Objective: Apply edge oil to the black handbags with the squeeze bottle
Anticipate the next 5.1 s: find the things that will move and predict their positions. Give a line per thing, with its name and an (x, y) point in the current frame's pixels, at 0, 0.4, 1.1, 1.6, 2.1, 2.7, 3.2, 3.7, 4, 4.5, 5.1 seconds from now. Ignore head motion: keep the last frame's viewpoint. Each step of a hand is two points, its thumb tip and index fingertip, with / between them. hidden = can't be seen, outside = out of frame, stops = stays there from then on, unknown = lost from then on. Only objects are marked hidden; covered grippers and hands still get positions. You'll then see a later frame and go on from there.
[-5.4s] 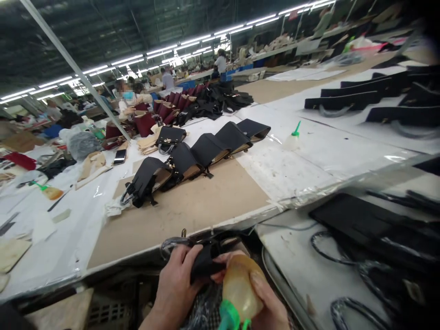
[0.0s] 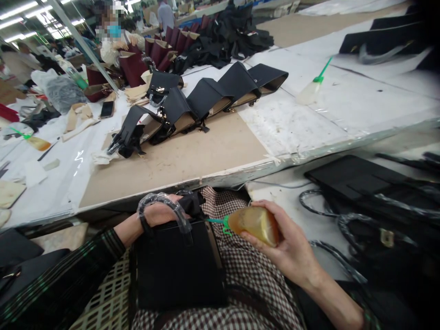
black handbag with plastic-wrapped handles: (177, 258) (177, 259) (180, 261) (175, 242) (187, 252) (184, 258) (184, 250) (184, 243) (182, 242) (181, 249) (181, 241)
amber squeeze bottle with green nozzle: (252, 225) (257, 236) (261, 260) (289, 238) (256, 231) (255, 235) (276, 162) (235, 142) stops
left hand: (193, 218)/(192, 215) (193, 218)/(195, 214) (192, 216)/(193, 213) (170, 233)/(175, 224) (180, 263)/(187, 256) (186, 275)/(190, 267) (186, 271)/(186, 257) (189, 266)/(188, 253) (185, 268)/(184, 253) (178, 273)/(184, 257) (173, 262)/(176, 246)
right hand: (244, 232)/(252, 206) (247, 242)/(253, 215) (251, 267)/(250, 238) (288, 233)/(287, 218) (248, 234)/(255, 215) (254, 234)/(254, 222) (280, 167)/(273, 154) (232, 150)/(238, 134) (239, 202)/(237, 203) (213, 249)/(215, 252) (244, 215)/(240, 225)

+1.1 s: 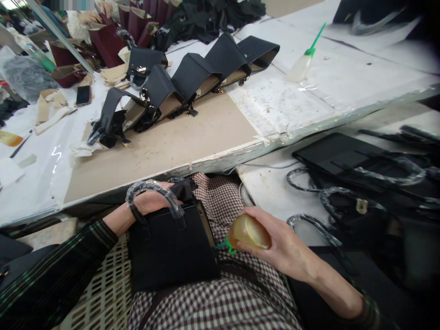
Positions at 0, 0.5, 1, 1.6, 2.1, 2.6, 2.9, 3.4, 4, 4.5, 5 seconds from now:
black handbag with plastic-wrapped handles: (172, 244) (163, 226) (177, 235) (173, 240) (172, 234) (172, 226) (171, 226) (172, 233) (170, 225) stops
amber squeeze bottle with green nozzle: (247, 235) (274, 212) (244, 210) (243, 213) (263, 138) (223, 124) (225, 124) (225, 124) (225, 124) (225, 122) (246, 152)
left hand: (183, 201)/(184, 199) (158, 218)/(163, 209) (170, 246)/(177, 238) (175, 256)/(179, 249) (175, 252)/(175, 239) (177, 248)/(176, 235) (174, 250)/(173, 236) (169, 255)/(174, 240) (162, 245)/(165, 230) (168, 243)/(172, 234) (164, 241)/(171, 232)
right hand: (239, 243)/(238, 216) (273, 208)/(273, 195) (237, 213)/(244, 195) (242, 213)/(243, 202) (266, 144)/(260, 132) (220, 133)/(226, 115) (228, 184)/(227, 186) (204, 230)/(206, 233) (233, 196)/(230, 206) (219, 132)/(227, 116) (245, 161)/(247, 144)

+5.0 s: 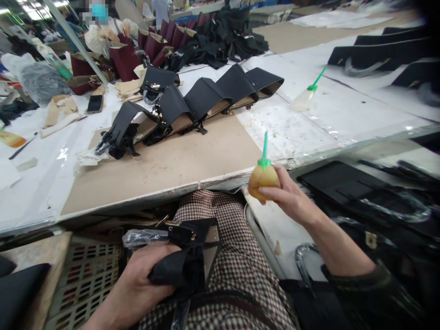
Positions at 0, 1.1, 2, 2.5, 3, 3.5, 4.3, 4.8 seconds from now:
black handbag with plastic-wrapped handles: (184, 255) (185, 266) (187, 267) (189, 266) (190, 267) (190, 267) (185, 262) (148, 282)
amber squeeze bottle with green nozzle: (264, 182) hidden (255, 244) (259, 249) (272, 284) (268, 264) (284, 259) outside
left hand: (174, 273)/(183, 264) (179, 302)/(190, 293) (183, 299)/(194, 305) (182, 296)/(191, 303) (188, 299)/(191, 300) (191, 300)/(194, 303) (179, 294)/(186, 303) (103, 267)/(105, 250)

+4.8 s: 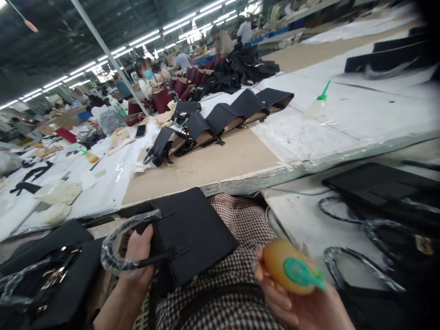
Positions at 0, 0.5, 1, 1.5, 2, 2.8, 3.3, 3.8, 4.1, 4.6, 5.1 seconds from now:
black handbag with plastic-wrapped handles: (186, 237) (199, 258) (201, 236) (206, 230) (209, 235) (216, 232) (186, 224) (184, 238) (184, 241) (188, 243) (192, 245)
amber squeeze bottle with green nozzle: (287, 266) (252, 293) (249, 233) (252, 225) (273, 232) (244, 190) (271, 204) (257, 213) (253, 218) (264, 221) (259, 221)
left hand: (162, 218)/(160, 214) (184, 245)/(178, 230) (181, 252)/(186, 238) (198, 225)/(207, 220) (215, 236)/(212, 208) (217, 227)/(231, 220) (173, 208)/(177, 198) (175, 205)/(178, 205) (179, 211)/(182, 206) unknown
right hand: (294, 254)/(262, 255) (258, 269)/(239, 267) (255, 221)/(248, 216) (262, 218)/(248, 216) (282, 220)/(271, 218) (247, 176)/(234, 182) (276, 197)/(266, 194) (252, 216)/(259, 192) (244, 225)/(255, 194) (256, 225)/(271, 199) (250, 230)/(263, 201)

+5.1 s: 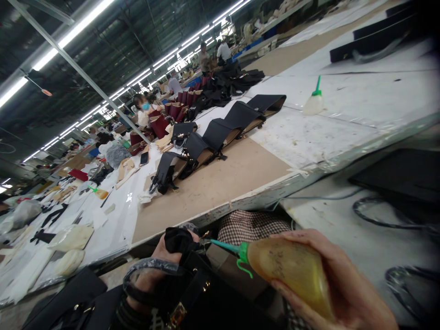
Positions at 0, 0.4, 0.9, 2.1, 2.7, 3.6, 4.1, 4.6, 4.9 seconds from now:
black handbag with plastic-wrapped handles: (212, 299) (216, 301) (224, 300) (227, 304) (240, 289) (236, 303) (238, 310) (237, 324) (237, 325)
amber squeeze bottle with green nozzle: (287, 270) (317, 269) (290, 247) (311, 286) (313, 259) (308, 267) (315, 273) (319, 287) (325, 295)
right hand: (279, 281)/(285, 240) (312, 271)/(311, 242) (285, 255)/(284, 227) (302, 295)/(291, 263) (304, 258)/(306, 245) (298, 271)/(297, 247) (305, 277)/(304, 254) (309, 282)/(308, 267) (312, 281)/(315, 287)

